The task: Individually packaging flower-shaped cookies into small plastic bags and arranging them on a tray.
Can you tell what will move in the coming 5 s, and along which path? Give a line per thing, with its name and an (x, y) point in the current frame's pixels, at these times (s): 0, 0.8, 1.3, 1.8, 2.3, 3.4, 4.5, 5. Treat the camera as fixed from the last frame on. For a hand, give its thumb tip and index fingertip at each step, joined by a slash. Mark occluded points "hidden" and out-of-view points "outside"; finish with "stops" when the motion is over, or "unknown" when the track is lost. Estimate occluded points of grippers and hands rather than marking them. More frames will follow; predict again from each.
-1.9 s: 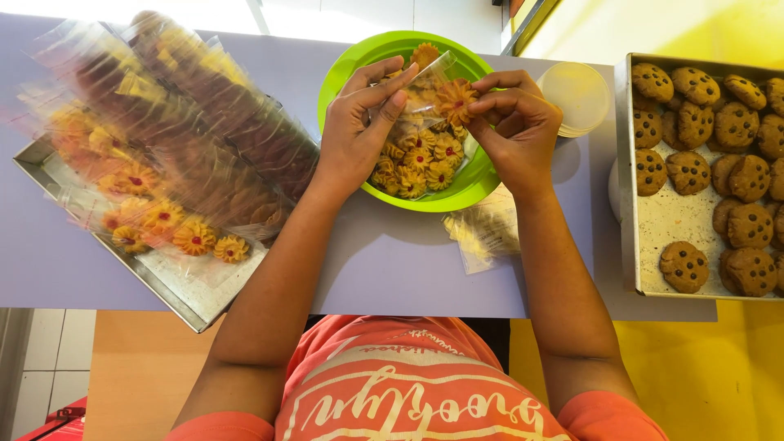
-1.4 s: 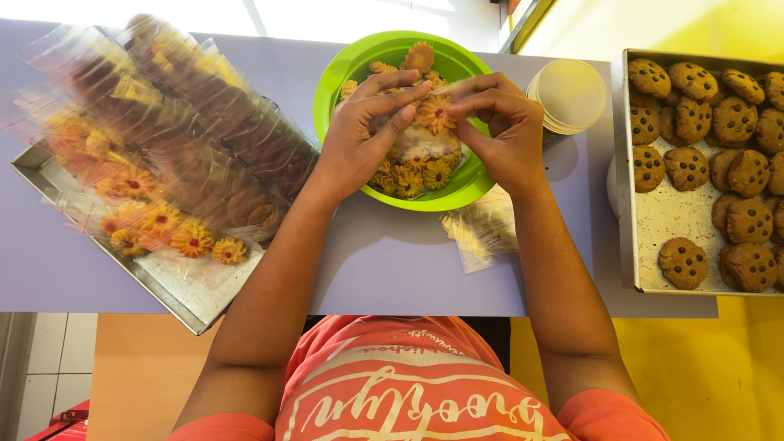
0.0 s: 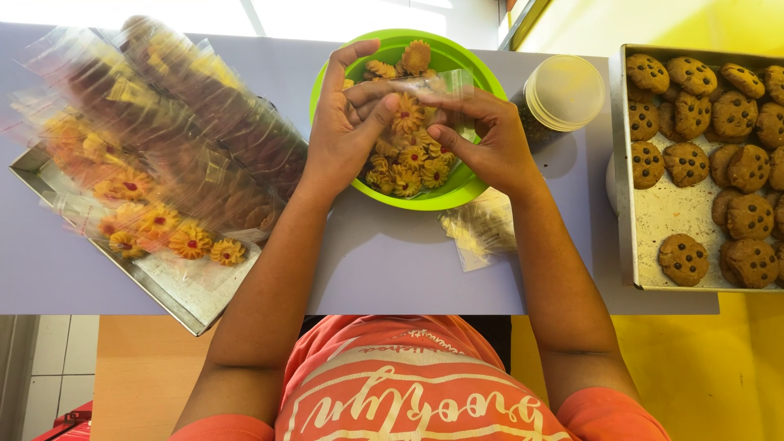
small clear plastic bag: (419, 100) (414, 114) (418, 111) (425, 109) (413, 86) (391, 75) (399, 76) (413, 90)
flower-shaped cookie: (405, 114) (388, 130) (391, 127) (405, 126) (396, 106) (377, 99) (383, 100) (397, 112)
left hand: (396, 98)/(376, 49) (385, 86)/(381, 46) (385, 86)/(386, 49) (425, 127)/(387, 52) (406, 105)/(376, 55) (384, 91)/(355, 52) (385, 90)/(357, 54) (405, 108)/(375, 60)
right hand: (427, 130)/(424, 98) (420, 139)/(405, 117) (428, 129)/(407, 112) (449, 119)/(420, 101) (487, 98)/(506, 46) (449, 89)/(458, 77) (462, 85)/(498, 42) (469, 96)/(488, 59)

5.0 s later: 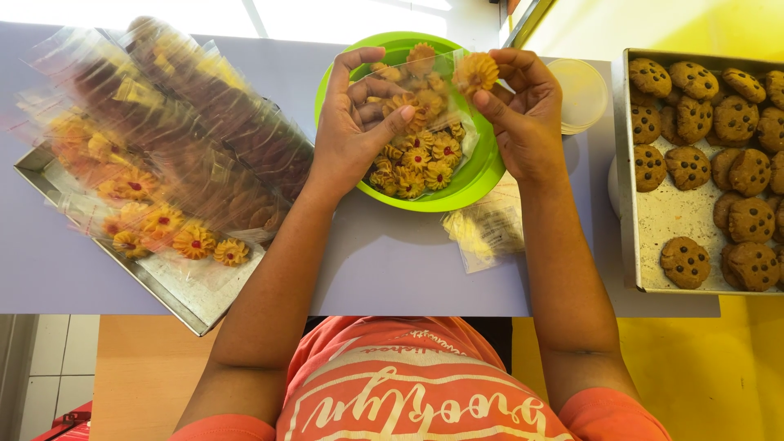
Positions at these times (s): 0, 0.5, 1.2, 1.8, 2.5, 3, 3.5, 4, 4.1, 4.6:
small clear plastic bag: (419, 91) (428, 96) (442, 106) (435, 111) (437, 117) (424, 106) (416, 98) (416, 113) stops
flower-shaped cookie: (403, 113) (407, 119) (414, 126) (415, 134) (415, 139) hidden hidden hidden hidden hidden
flower-shaped cookie: (475, 74) (474, 82) (450, 100) (441, 110) (431, 120) (411, 112) (403, 107) (403, 114) (404, 117) (411, 123)
left hand: (410, 109)/(381, 61) (417, 112)/(386, 66) (431, 131)/(406, 75) (434, 145)/(431, 93) (437, 149)/(436, 94) (429, 133)/(423, 87) (424, 127)/(413, 88) (419, 110)/(404, 102) (419, 110)/(400, 104) (413, 103)/(404, 105)
right hand: (474, 97)/(494, 61) (477, 106)/(492, 67) (459, 118)/(470, 88) (457, 115)/(472, 95) (445, 114)/(465, 95) (491, 94)/(452, 85) (427, 122)/(444, 96) (436, 111)/(446, 107) (437, 109)/(447, 107) (444, 103)/(454, 100)

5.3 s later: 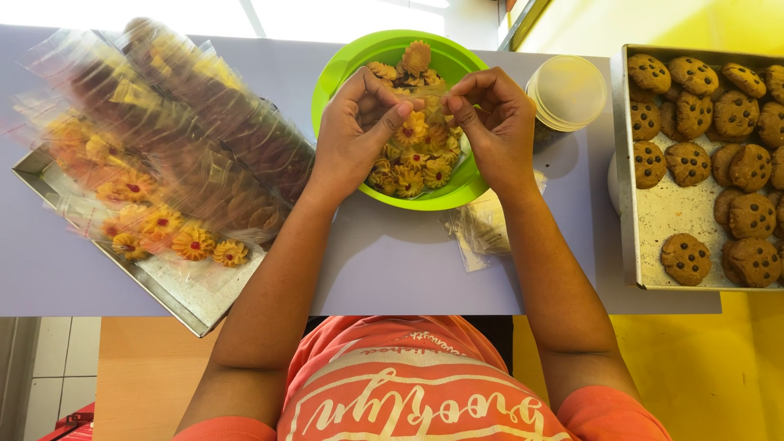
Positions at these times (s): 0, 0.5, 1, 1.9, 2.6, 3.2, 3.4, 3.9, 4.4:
small clear plastic bag: (420, 116) (413, 117) (418, 121) (242, 175) (226, 264) stops
flower-shaped cookie: hidden hidden hidden (225, 188) (220, 273) stops
flower-shaped cookie: (410, 126) (403, 130) (412, 131) (265, 179) (245, 262) stops
small clear plastic bag: hidden hidden hidden hidden hidden hidden (481, 223) (487, 220) (425, 75)
left hand: (411, 106)/(390, 110) (405, 101)/(388, 91) (419, 115)/(413, 86) (209, 159)/(201, 150) (200, 261)/(194, 266) (471, 275)/(480, 238) (457, 253)/(469, 257) (478, 229)/(489, 211) (391, 72)/(390, 81)
right hand: (447, 98)/(457, 95) (428, 111)/(433, 112) (436, 107)/(441, 107) (460, 87)/(471, 71) (456, 89)/(465, 75) (457, 106)/(454, 82) (487, 88)/(503, 59) (559, 56)/(558, 38) (445, 101)/(453, 91)

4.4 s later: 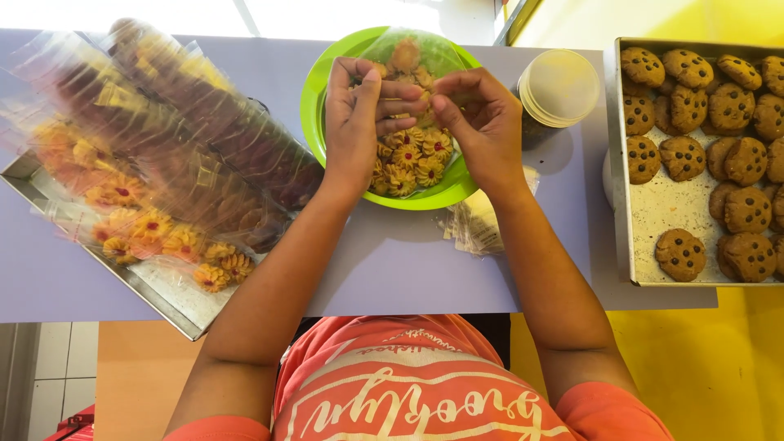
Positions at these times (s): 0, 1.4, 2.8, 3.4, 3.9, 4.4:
small clear plastic bag: (410, 74) (411, 111) (402, 121) (412, 110) (399, 76) (383, 75)
left hand: (375, 70)/(375, 80) (408, 108)/(407, 103) (396, 92)/(388, 101) (428, 124)/(424, 97) (381, 78)/(388, 62) (369, 72)/(378, 59)
right hand: (431, 99)/(439, 89) (415, 114)/(421, 102) (396, 137)/(400, 116) (421, 109)/(418, 121) (434, 83)/(438, 78) (416, 106)/(431, 74)

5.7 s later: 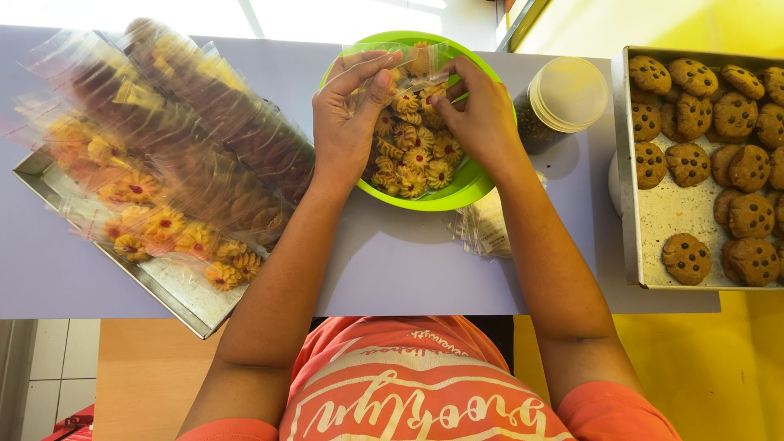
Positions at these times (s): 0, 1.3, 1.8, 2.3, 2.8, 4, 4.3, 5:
small clear plastic bag: (398, 67) (409, 65) (412, 67) (412, 78) (421, 90) (426, 104) (422, 108) (395, 64)
flower-shaped cookie: (435, 98) (487, 71) (490, 76) (462, 87) (445, 96) (418, 114) (421, 122) (379, 92)
left hand: (389, 75)/(397, 57) (396, 76)/(402, 55) (402, 81)/(410, 58) (414, 90)/(424, 65) (428, 100)/(440, 75) (406, 86)/(389, 21) (427, 111)/(388, 24) (380, 76)/(338, 27)
right hand: (433, 100)/(441, 82) (501, 81)/(503, 69) (493, 83)/(506, 74) (471, 88)/(477, 86) (451, 100)/(457, 85) (434, 120)/(430, 102) (435, 117)/(446, 114) (400, 144)/(403, 134)

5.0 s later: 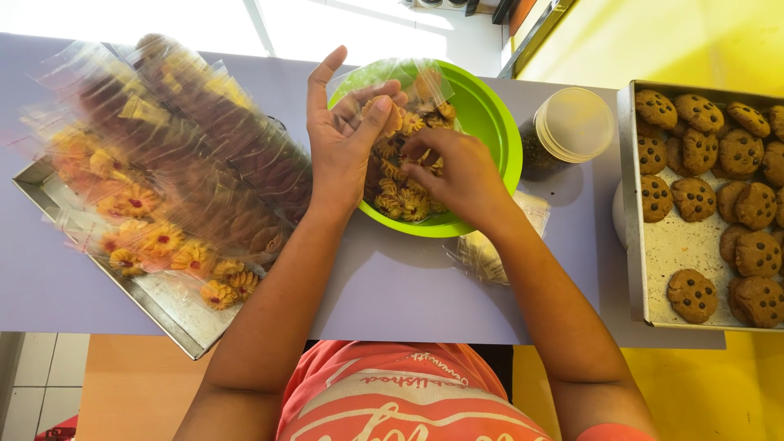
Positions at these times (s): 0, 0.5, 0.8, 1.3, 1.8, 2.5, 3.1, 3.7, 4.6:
small clear plastic bag: (402, 92) (393, 96) (386, 96) (410, 109) (415, 111) (416, 111) (424, 116) (435, 130) (434, 137)
flower-shaped cookie: (385, 119) (371, 116) (366, 116) (386, 132) (391, 136) (389, 136) (398, 141) (408, 152) (407, 155)
flower-shaped cookie: hidden hidden (416, 138) (495, 97) (491, 107) (507, 99) (495, 109) (470, 120) (440, 130)
left hand: (386, 103)/(346, 53) (381, 103)/(334, 54) (380, 103)/(327, 55) (413, 121)/(366, 57) (421, 126)/(379, 58) (418, 125)/(379, 60) (426, 133)/(384, 59) (439, 150)/(400, 64) (437, 151)/(405, 65)
right hand: (404, 168)/(407, 158) (393, 169)/(388, 154) (420, 142)/(426, 121) (511, 110)/(514, 84) (512, 114)/(517, 89) (516, 124)/(519, 88) (498, 115)/(513, 104) (479, 121)/(487, 118) (466, 132)/(475, 131)

